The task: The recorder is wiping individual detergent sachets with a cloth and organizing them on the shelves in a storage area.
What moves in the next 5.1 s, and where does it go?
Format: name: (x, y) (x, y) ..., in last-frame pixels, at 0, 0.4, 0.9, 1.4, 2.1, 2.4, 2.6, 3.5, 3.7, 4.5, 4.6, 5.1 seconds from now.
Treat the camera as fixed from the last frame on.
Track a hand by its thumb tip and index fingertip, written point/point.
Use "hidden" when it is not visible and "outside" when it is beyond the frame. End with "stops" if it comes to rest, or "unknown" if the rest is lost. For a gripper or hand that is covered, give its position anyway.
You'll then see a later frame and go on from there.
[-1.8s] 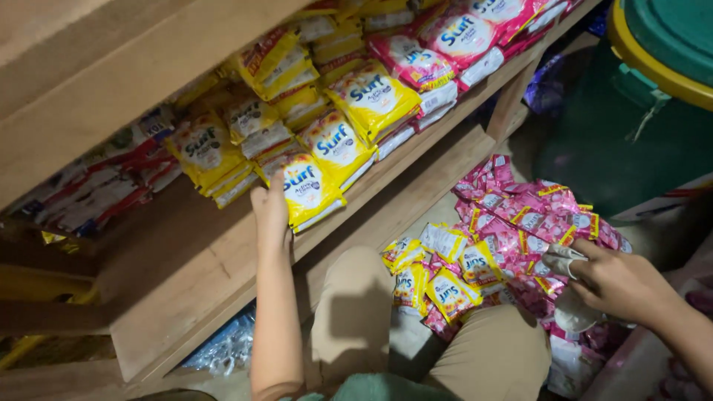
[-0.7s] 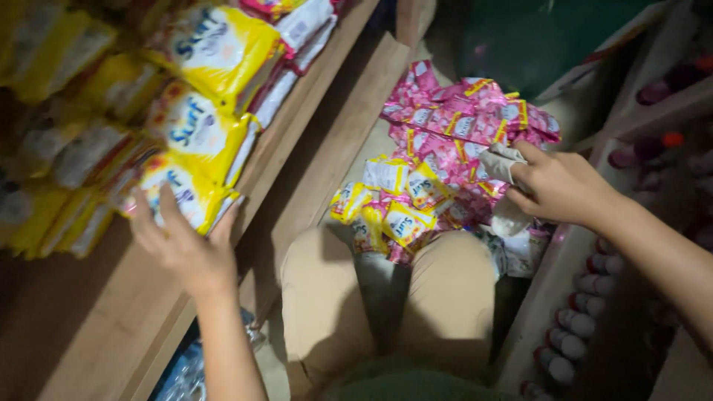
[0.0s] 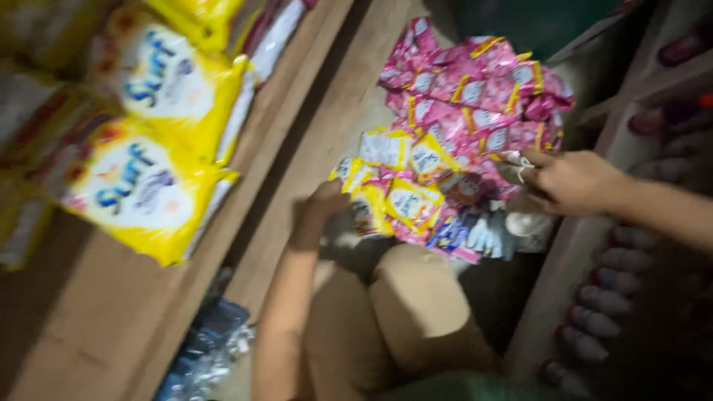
white cloth: (519, 192) (430, 143) (420, 172) (441, 155) (457, 163) (487, 159) (464, 145) (484, 137) (513, 144) (415, 147) (454, 145) (427, 172)
yellow Surf sachet bundle: (351, 175) (351, 175) (357, 182) (352, 186) (400, 149) (440, 147) (427, 136) (428, 187) (421, 178) (389, 178) (397, 182) (392, 187)
left hand: (351, 200)/(344, 192) (359, 200)/(344, 182) (342, 166)/(324, 159) (331, 177)/(331, 177) (386, 180)/(377, 157) (426, 181)/(419, 129) (420, 171)/(412, 128) (385, 169)/(427, 159) (380, 167)/(411, 151) (401, 196)/(391, 159) (405, 203)/(394, 164) (369, 181)/(384, 150)
right hand: (528, 195)/(526, 175) (439, 151)/(449, 137) (419, 136)/(444, 124) (445, 136)/(468, 122) (469, 164)/(462, 140) (486, 145)/(489, 129) (469, 142)/(477, 133) (482, 130)/(478, 111) (511, 137)/(510, 122) (410, 161)/(418, 154) (438, 139)/(443, 122) (404, 191)/(410, 173)

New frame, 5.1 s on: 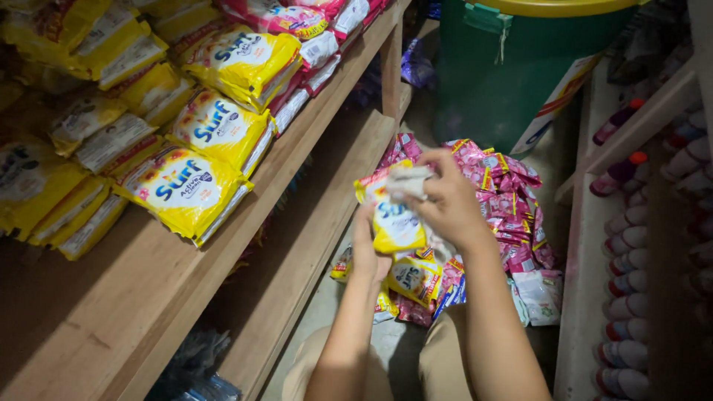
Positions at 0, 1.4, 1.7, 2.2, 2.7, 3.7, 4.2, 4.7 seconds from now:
white cloth: (414, 187) (415, 204) (412, 217) (412, 214) (415, 216) (452, 173) (456, 170) (475, 163)
yellow Surf sachet bundle: (393, 212) (360, 200) (354, 195) (345, 208) (144, 239) (124, 262) stops
left hand: (375, 209)/(385, 190) (338, 199)/(346, 185) (325, 201)/(336, 182) (309, 210)/(305, 197) (110, 230)/(89, 222) (401, 216)/(382, 174) (428, 172)/(430, 158) (363, 216)/(375, 224)
right hand: (400, 203)/(403, 189) (400, 217)/(405, 185) (420, 187)/(423, 188) (417, 190)/(418, 191) (428, 183)/(433, 185) (482, 152)/(473, 141) (483, 164)/(484, 148) (498, 156)/(502, 139)

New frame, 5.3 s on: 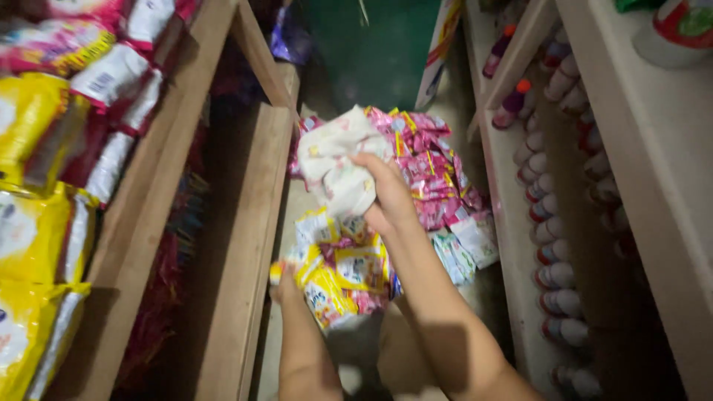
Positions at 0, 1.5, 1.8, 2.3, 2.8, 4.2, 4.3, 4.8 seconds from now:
white cloth: (340, 162) (299, 176) (322, 217) (286, 207) (302, 192) (332, 264) (328, 264) (344, 219)
yellow Surf sachet bundle: (292, 271) (243, 260) (224, 274) (249, 275) (273, 276) (207, 252) (201, 256) outside
left hand: (309, 257)/(307, 257) (262, 251)/(249, 213) (225, 249)/(224, 218) (233, 236)/(267, 211) (265, 227)/(297, 209) (298, 286)/(230, 235) (286, 273)/(232, 244) outside
right hand: (356, 156)/(349, 140) (305, 207)/(298, 183) (309, 251)/(297, 204) (295, 234)/(275, 215) (309, 212)/(295, 198) (298, 217)/(286, 215) (294, 218)/(289, 210) (338, 177)/(335, 196)

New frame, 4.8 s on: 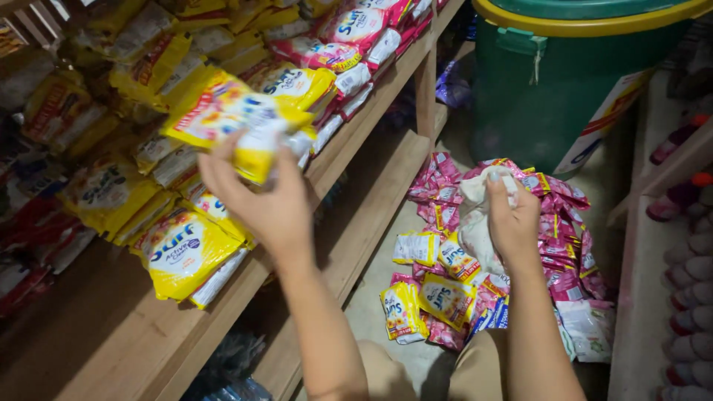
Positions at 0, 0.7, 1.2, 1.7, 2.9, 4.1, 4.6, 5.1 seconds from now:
white cloth: (482, 214) (478, 217) (472, 215) (479, 219) (469, 213) (489, 192) (475, 242) (492, 182)
yellow Surf sachet bundle: (237, 120) (257, 126) (249, 131) stops
yellow Surf sachet bundle: (403, 312) (403, 312) (403, 312) (403, 312) (402, 315) (432, 167) (454, 191) (395, 201)
left hand: (286, 149)/(245, 136) (307, 151)/(251, 118) (415, 196)/(412, 176) (421, 265)/(421, 252) (401, 307)/(414, 286) (396, 187)/(388, 187) (412, 222)/(411, 174) (356, 205)/(388, 184)
right hand: (493, 179)/(482, 194) (487, 184)/(475, 191) (473, 189)/(470, 190) (474, 198)/(477, 194) (466, 205)/(469, 192) (471, 200)/(483, 184) (479, 194)/(471, 190) (478, 178)/(497, 160)

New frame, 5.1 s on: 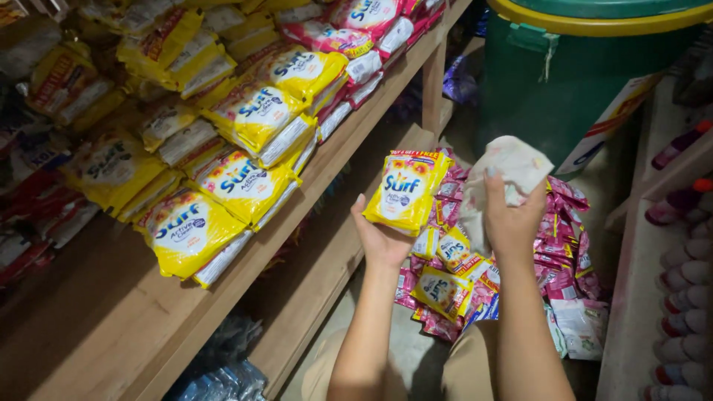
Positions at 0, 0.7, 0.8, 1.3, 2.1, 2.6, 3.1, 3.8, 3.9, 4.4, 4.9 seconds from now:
white cloth: (504, 178) (443, 186) (445, 183) (453, 182) (448, 194) (442, 194) (454, 191) (452, 217) (454, 217) (450, 221) (468, 211)
yellow Surf sachet bundle: (407, 192) (410, 212) (410, 211) (407, 211) (400, 202) (399, 204) (396, 202) (386, 205) (383, 200) (392, 197) (414, 187)
left hand: (362, 197)/(395, 176) (372, 199)/(403, 188) (374, 198)/(405, 185) (356, 201)/(399, 184) (378, 201)/(388, 190) (406, 213)/(386, 189) (369, 206)/(380, 187) (352, 201)/(374, 188) (347, 201)/(370, 187) (361, 209)/(389, 190) (352, 221)/(383, 188)
right hand: (489, 174)/(510, 156) (423, 193)/(435, 191) (431, 186)/(439, 180) (430, 187)/(439, 178) (435, 190)/(445, 172) (428, 188)/(434, 175) (448, 186)/(455, 170) (438, 218)/(435, 206) (439, 221)/(436, 204) (441, 212)/(437, 198) (442, 197)/(447, 179)

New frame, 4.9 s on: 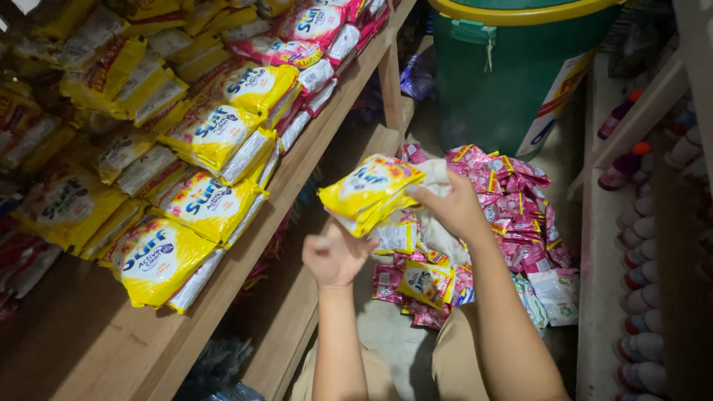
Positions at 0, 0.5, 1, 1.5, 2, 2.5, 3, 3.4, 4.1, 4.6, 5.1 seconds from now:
white cloth: (437, 206) (429, 231) (425, 192) (424, 198) (433, 217) (386, 219) (432, 219) (418, 218) (446, 218) (387, 213) (397, 223)
yellow Surf sachet bundle: (370, 192) (353, 212) (376, 226) (372, 234) (363, 233) (371, 239) (380, 220) (360, 216) (399, 222) (376, 250) (355, 244)
left hand: (323, 230)/(351, 193) (334, 219)/(340, 194) (355, 206)/(363, 194) (354, 213)/(353, 198) (369, 227)/(345, 203) (388, 240)/(366, 215) (391, 242)/(369, 215) (375, 243)/(380, 222) (391, 243)/(384, 224) (336, 220)/(371, 205) (322, 229)/(350, 208)
right hand: (410, 195)/(413, 177) (412, 210)/(405, 207) (422, 194)/(419, 171) (422, 205)/(409, 188) (428, 221)/(414, 215) (401, 237)/(396, 235) (424, 214)/(413, 202) (416, 220)/(414, 213) (437, 207)/(425, 200) (380, 226)/(381, 220) (378, 228)/(385, 212)

